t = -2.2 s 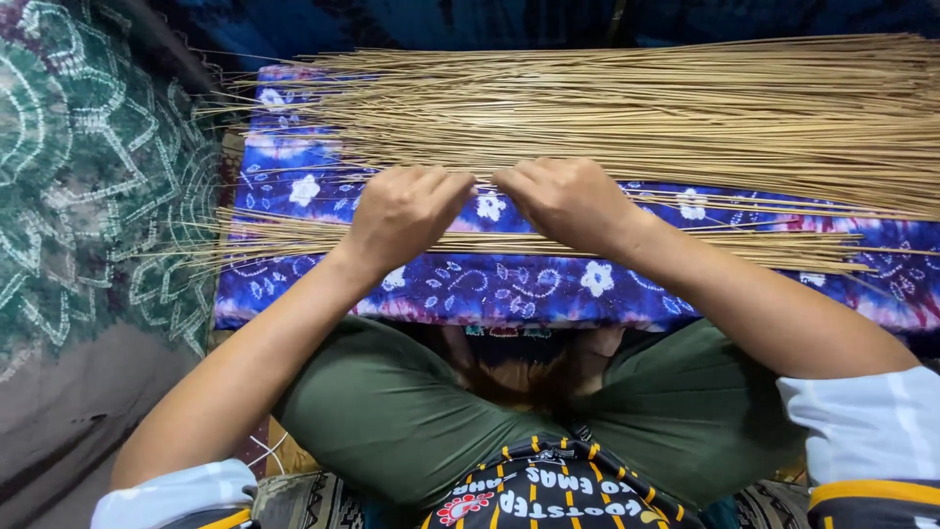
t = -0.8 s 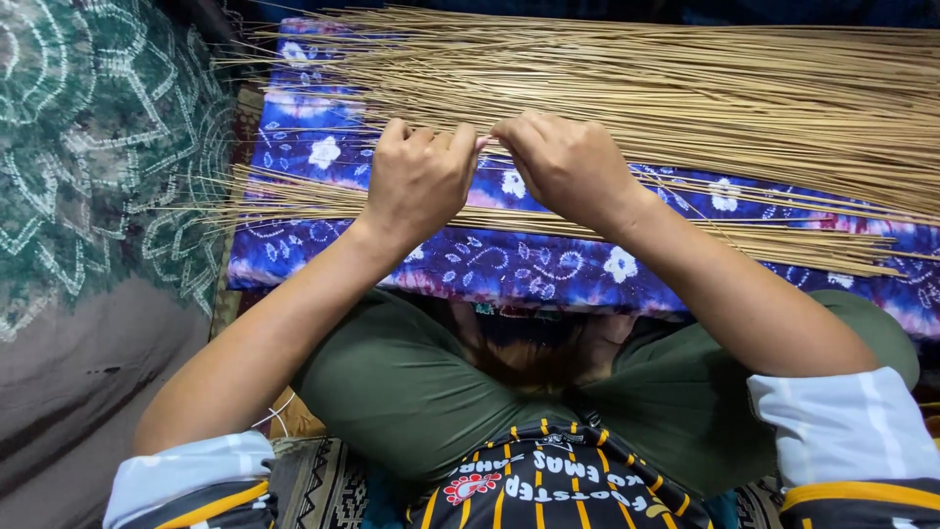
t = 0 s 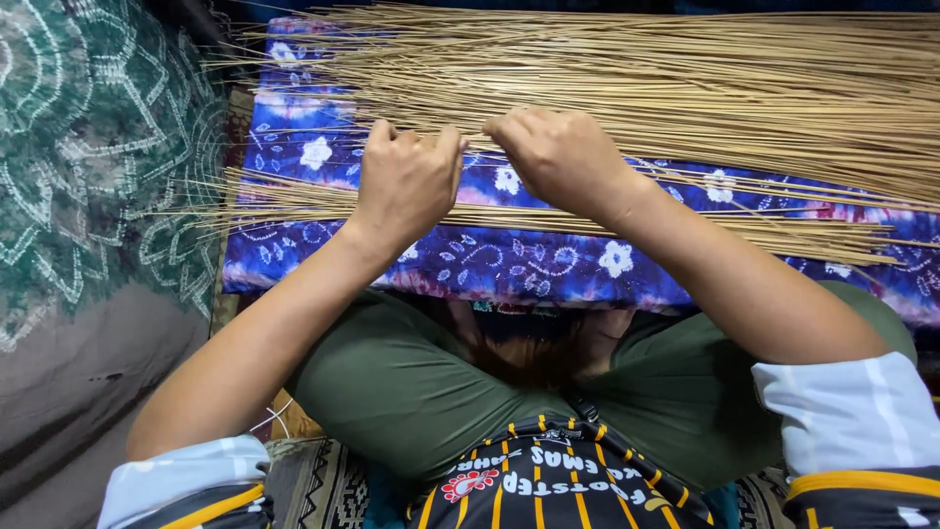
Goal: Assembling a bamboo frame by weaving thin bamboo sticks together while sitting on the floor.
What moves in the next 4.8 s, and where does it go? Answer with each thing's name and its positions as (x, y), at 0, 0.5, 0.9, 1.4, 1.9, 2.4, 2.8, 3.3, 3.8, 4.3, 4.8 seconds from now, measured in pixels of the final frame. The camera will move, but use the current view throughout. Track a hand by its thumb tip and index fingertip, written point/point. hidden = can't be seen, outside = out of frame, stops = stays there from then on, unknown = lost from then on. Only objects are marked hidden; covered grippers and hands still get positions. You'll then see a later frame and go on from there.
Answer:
thin bamboo stick: (485, 138) (491, 139) (487, 138) (492, 136) (500, 152) (523, 160) (534, 163) (540, 166) (547, 155) (558, 158) (563, 153)
left hand: (458, 151)/(449, 158) (457, 152)/(440, 161) (460, 148)/(446, 159) (447, 144)/(429, 155) (472, 165)/(458, 156) (500, 172)/(497, 172) (512, 176)/(513, 162) (513, 174)/(509, 175) (502, 162)/(496, 166) (529, 170)/(516, 158) (521, 159)/(501, 164)
right hand: (504, 141)/(496, 135) (511, 138)/(507, 134) (506, 143)/(502, 140) (518, 142)/(519, 141) (522, 164)/(524, 167) (535, 174)/(542, 178) (554, 178)/(558, 183) (559, 178)/(563, 182) (584, 164)/(588, 169) (604, 155)/(613, 162) (607, 159)/(610, 166)

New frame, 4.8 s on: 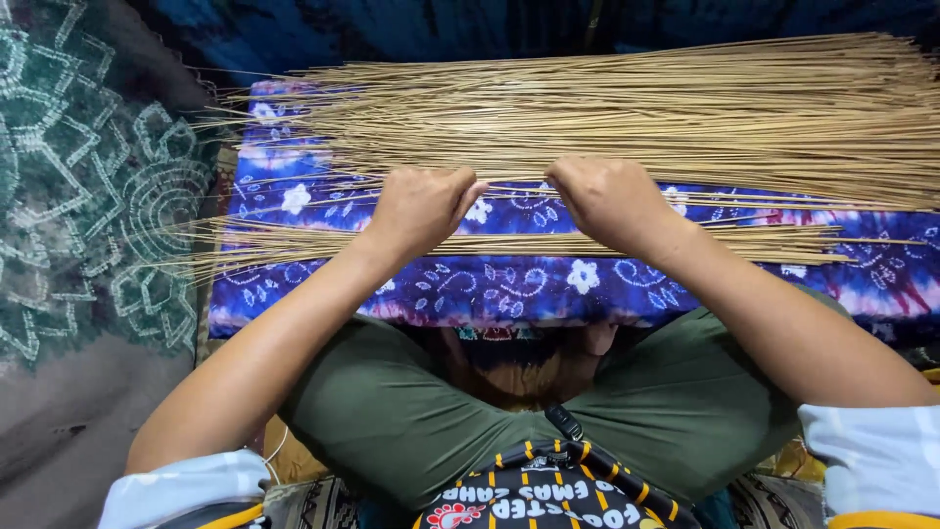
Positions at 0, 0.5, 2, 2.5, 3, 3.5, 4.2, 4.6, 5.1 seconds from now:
thin bamboo stick: (517, 181) (513, 187) (521, 184) (522, 186) (524, 177) (527, 173) (509, 168) stops
left hand: (479, 189)/(462, 194) (482, 189)/(472, 195) (489, 194)/(485, 189) (497, 196)/(496, 193) (489, 178)/(481, 183) (497, 179)/(497, 177) (473, 179)/(467, 175) (471, 174)/(457, 175) (453, 177)/(435, 178)
right hand: (558, 183)/(562, 190) (549, 188)/(553, 195) (561, 187)/(565, 186) (548, 189)/(560, 182) (566, 174)/(582, 170) (568, 174)/(570, 170) (615, 161)/(628, 171) (608, 150)/(639, 174) (658, 143)/(691, 171)

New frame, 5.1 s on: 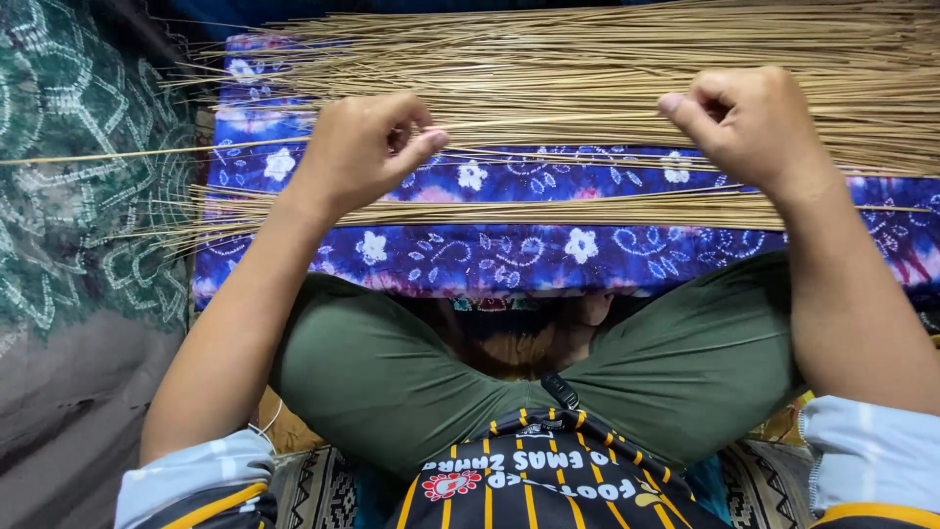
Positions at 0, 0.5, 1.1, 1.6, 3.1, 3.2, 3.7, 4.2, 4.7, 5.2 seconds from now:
thin bamboo stick: (499, 123) (532, 146) (535, 146) (530, 157) (506, 97) (497, 109) (451, 109) (443, 91) (444, 98) (448, 98)
left hand: (445, 137)/(426, 138) (458, 148)/(444, 173) (459, 153)/(451, 163) (447, 170)/(443, 170) (418, 118)/(436, 109) (437, 126)/(453, 108) (415, 121)/(422, 101) (356, 100)/(358, 103) (371, 109)/(379, 121) (363, 97)/(354, 115)
right hand: (666, 101)/(699, 132) (636, 139)/(664, 159) (638, 134)/(655, 163) (625, 145)/(651, 160) (610, 107)/(595, 79) (567, 110)/(551, 82) (461, 119)/(433, 104) (501, 90)/(486, 79) (461, 106)/(447, 94) (474, 109)/(464, 96)

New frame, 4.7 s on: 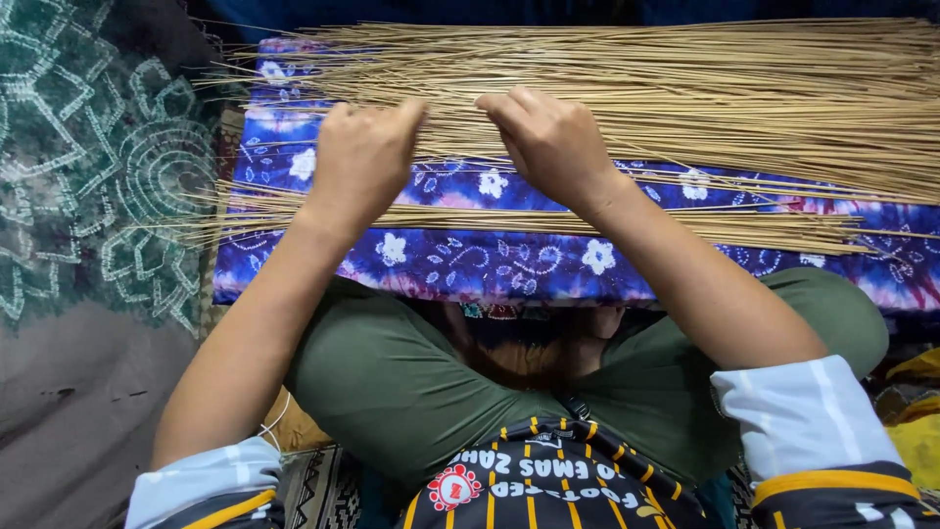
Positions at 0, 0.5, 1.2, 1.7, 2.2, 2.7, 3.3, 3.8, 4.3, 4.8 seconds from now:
thin bamboo stick: (477, 107) (481, 107) (472, 142) (496, 135) (522, 127) (542, 142) (537, 118) (576, 159) (574, 220) hidden
left hand: (407, 114)/(413, 127) (400, 102)/(389, 120) (434, 149)/(436, 153) (429, 141)/(432, 142) (425, 140)/(423, 135) (462, 161)/(450, 150) (415, 122)/(420, 115) (419, 155)/(435, 151) (460, 237)/(465, 201) (438, 234)/(451, 206)
right hand: (494, 115)/(482, 103) (506, 119)/(497, 106) (485, 150)/(480, 149) (556, 147)/(549, 146) (612, 131)/(613, 133) (607, 140)/(609, 143) (660, 129)/(643, 115) (731, 164)/(727, 158) (668, 245)/(659, 191) (687, 246)/(687, 221)

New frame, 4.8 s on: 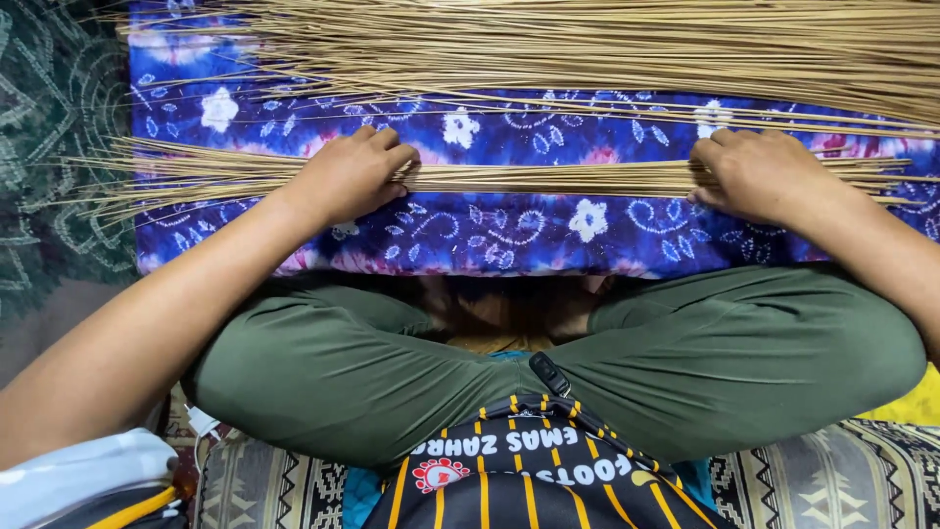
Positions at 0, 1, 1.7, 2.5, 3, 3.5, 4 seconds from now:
thin bamboo stick: hidden (568, 15) outside (503, 120) (424, 133) (400, 137) (360, 140)
left hand: (399, 192)/(411, 156) (435, 13)/(430, 12) outside (403, 133)/(431, 120) (367, 150)/(377, 144) (362, 162)/(361, 165) (326, 129)/(307, 139)
right hand: (695, 197)/(699, 163) (688, 28)/(690, 32) outside (556, 146)/(539, 112) (438, 154)/(418, 135) (406, 151)/(391, 137) (395, 138)/(387, 128)

